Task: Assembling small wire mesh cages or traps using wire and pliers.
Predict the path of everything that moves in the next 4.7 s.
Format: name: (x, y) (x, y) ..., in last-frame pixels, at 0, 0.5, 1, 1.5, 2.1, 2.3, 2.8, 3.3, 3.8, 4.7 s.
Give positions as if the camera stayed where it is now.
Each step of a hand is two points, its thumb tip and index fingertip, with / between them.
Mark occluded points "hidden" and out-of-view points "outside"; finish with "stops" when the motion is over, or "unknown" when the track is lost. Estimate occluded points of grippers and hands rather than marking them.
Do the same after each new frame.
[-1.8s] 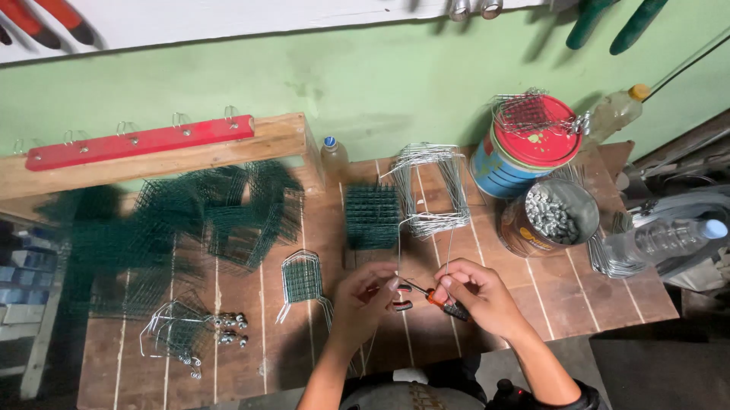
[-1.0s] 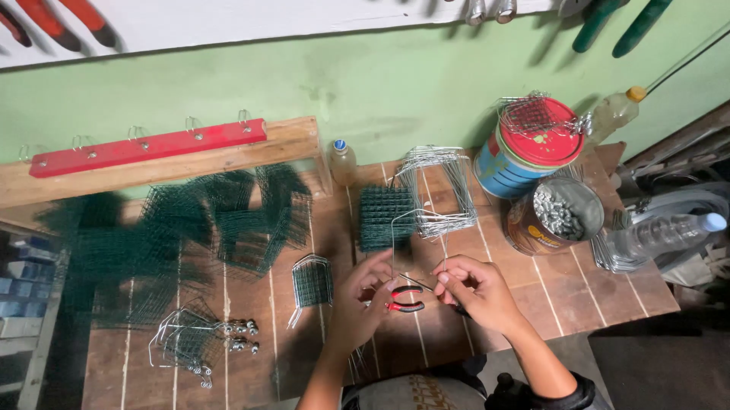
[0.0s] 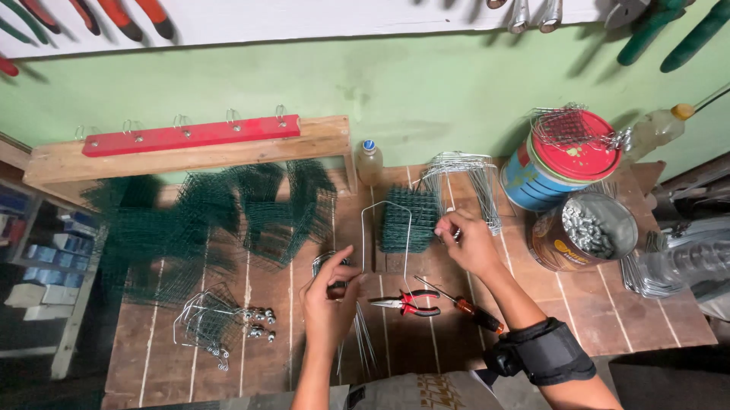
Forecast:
bent silver wire frame: (386, 239) (375, 229) (370, 220) (363, 217) (386, 216) (379, 216) (351, 216) (341, 214) (345, 213) (331, 204)
left hand: (358, 280)/(349, 248) (348, 272)/(342, 241) (348, 262)/(335, 233) (344, 262)/(326, 235) (355, 262)/(334, 237) (348, 262)/(326, 237) (335, 263)/(316, 240) (333, 252)/(339, 246) (336, 253)/(341, 247) (339, 248)/(350, 234)
right hand: (440, 230)/(443, 228) (441, 226)/(439, 225) (447, 207)/(455, 197) (434, 222)/(424, 212) (435, 228)/(431, 225) (438, 221)/(434, 218) (441, 208)/(435, 208) (450, 211)/(442, 206) (452, 208)/(447, 208) (458, 207)/(455, 208)

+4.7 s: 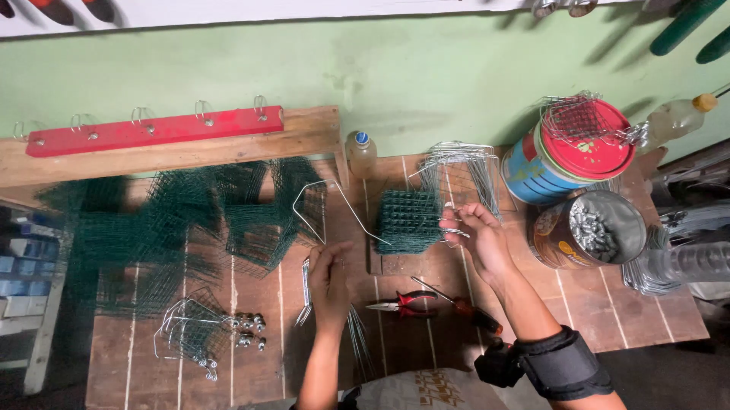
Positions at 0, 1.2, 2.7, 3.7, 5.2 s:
bent silver wire frame: (328, 213) (363, 199) (364, 195) (296, 199) (372, 217)
green wire mesh square: (415, 212) (416, 212) (412, 210) (338, 230) (408, 238)
left hand: (338, 261)/(349, 246) (403, 239)/(385, 202) (381, 224)/(384, 215) (320, 233)/(327, 228) (345, 260)/(349, 238)
right hand: (465, 213)/(462, 213) (473, 212)/(471, 213) (469, 218)/(467, 218) (442, 217)/(447, 212) (454, 258)/(455, 250)

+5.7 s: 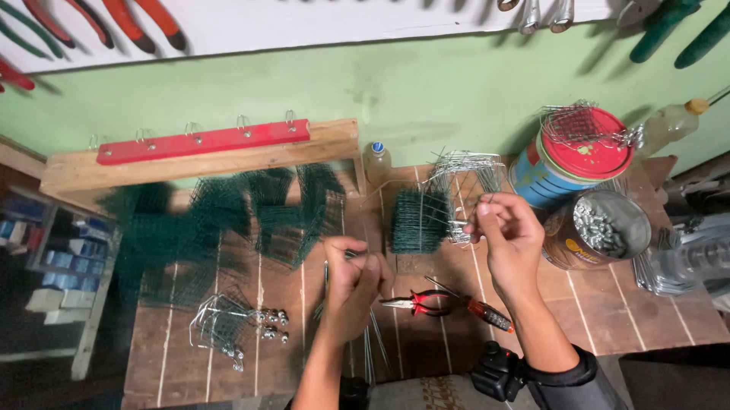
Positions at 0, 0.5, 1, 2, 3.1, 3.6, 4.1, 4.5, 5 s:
bent silver wire frame: (405, 214) (445, 210) (470, 210) (479, 221) (474, 226) (475, 231) (480, 233) (517, 248) (528, 257)
green wire mesh square: (439, 214) (460, 200) (477, 207) (484, 223) (480, 224) (480, 233) (484, 241) (513, 258) (527, 272)
left hand: (373, 261)/(363, 247) (423, 248)/(413, 238) (450, 249)/(438, 244) (457, 252)/(451, 223) (454, 255)/(448, 221) (457, 249)/(435, 213) (463, 252)/(459, 217) (485, 264)/(489, 228) (491, 276)/(497, 237)
right hand: (484, 208)/(483, 201) (495, 216)/(485, 205) (509, 217)/(503, 206) (512, 247)/(514, 220) (527, 256)/(531, 230) (507, 267)/(506, 260) (507, 268)/(505, 262) (540, 228)/(558, 218) (543, 221)/(572, 231)

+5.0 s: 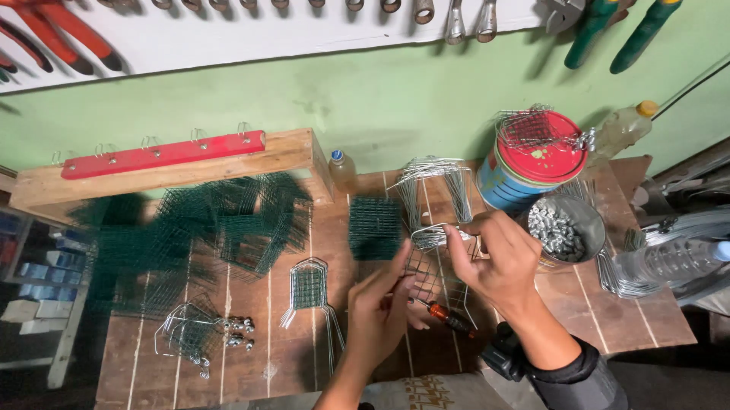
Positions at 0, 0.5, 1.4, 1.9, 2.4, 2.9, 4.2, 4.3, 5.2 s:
bent silver wire frame: (439, 262) (446, 270) (447, 275) (444, 277) (453, 282) (463, 285) (475, 293) (477, 293) (465, 301)
green wire mesh square: (438, 277) (447, 293) (452, 298) (450, 297) (456, 308) (466, 320) (476, 341) (479, 342) (471, 348)
left hand: (407, 282)/(410, 243) (422, 294)/(425, 256) (424, 298)/(426, 255) (424, 299)/(425, 258) (426, 310)/(429, 268) (435, 314)/(440, 271) (444, 328)/(446, 256) (444, 326)/(449, 257) (434, 330)/(441, 264)
right hand: (453, 226)/(477, 235) (464, 231)/(488, 248) (459, 238)/(484, 252) (467, 242)/(472, 238) (477, 248)/(473, 238) (485, 257)/(474, 247) (490, 257)/(500, 259) (491, 257)/(503, 260) (469, 278)/(476, 263)

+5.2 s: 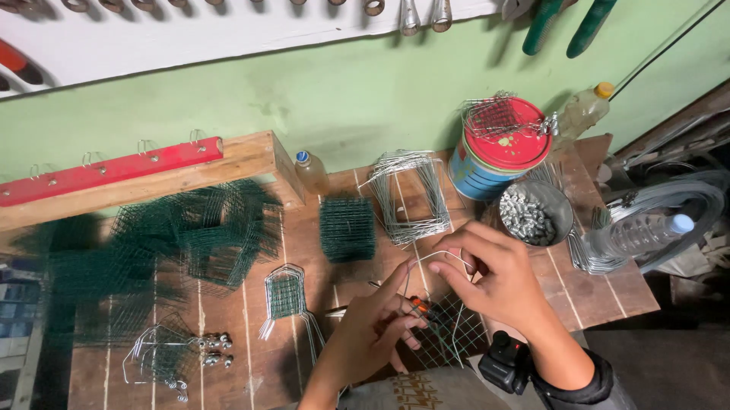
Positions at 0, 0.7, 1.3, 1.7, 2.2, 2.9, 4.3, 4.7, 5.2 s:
bent silver wire frame: (436, 288) (425, 275) (421, 270) (421, 257) (426, 240) (411, 231) (418, 240) (421, 241) (432, 244)
green wire mesh square: (445, 335) (427, 311) (417, 283) (422, 264) (426, 244) (413, 236) (415, 246) (418, 249) (430, 249)
left hand: (408, 321)/(410, 255) (401, 306)/(402, 256) (400, 301)/(396, 257) (399, 281)/(391, 241) (404, 266)/(375, 221) (393, 250)/(370, 222) (392, 256)/(380, 219) (398, 260)/(386, 224) (413, 273)/(403, 230)
right hand: (437, 265)/(443, 250) (453, 253)/(450, 258) (452, 243)/(448, 242) (457, 239)/(466, 225) (454, 265)/(457, 255) (438, 263)/(446, 246) (442, 243)/(441, 237) (444, 235)/(445, 228) (463, 222)/(468, 225)

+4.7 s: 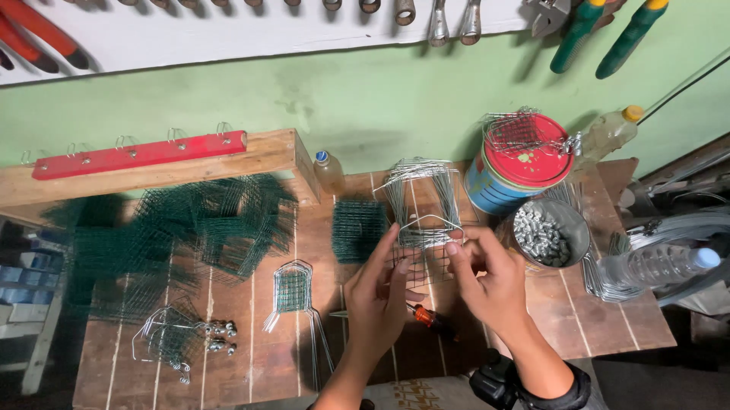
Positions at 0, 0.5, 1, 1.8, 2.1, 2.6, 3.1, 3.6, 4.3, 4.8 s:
bent silver wire frame: (429, 247) (439, 251) (414, 237) (422, 232) (424, 228) (422, 230) (420, 229) (415, 225) (413, 227) (417, 222)
green wire mesh square: (425, 255) (437, 256) (419, 250) (423, 242) (424, 240) (422, 240) (421, 239) (416, 235) stops
left hand: (404, 264)/(396, 228) (418, 279)/(412, 234) (388, 260)/(370, 219) (398, 270)/(384, 213) (395, 274)/(384, 216) (395, 272)/(382, 216) (398, 269)/(382, 217) (394, 268)/(374, 216) (396, 268)/(374, 218) (406, 264)/(382, 215)
right hand: (453, 244)/(455, 237) (473, 233)/(478, 236) (453, 265)/(472, 237) (455, 276)/(458, 273) (454, 280)/(459, 278) (462, 279)/(456, 274) (462, 274)/(455, 273) (457, 270)/(450, 267) (456, 266)/(452, 262) (457, 255)/(457, 251)

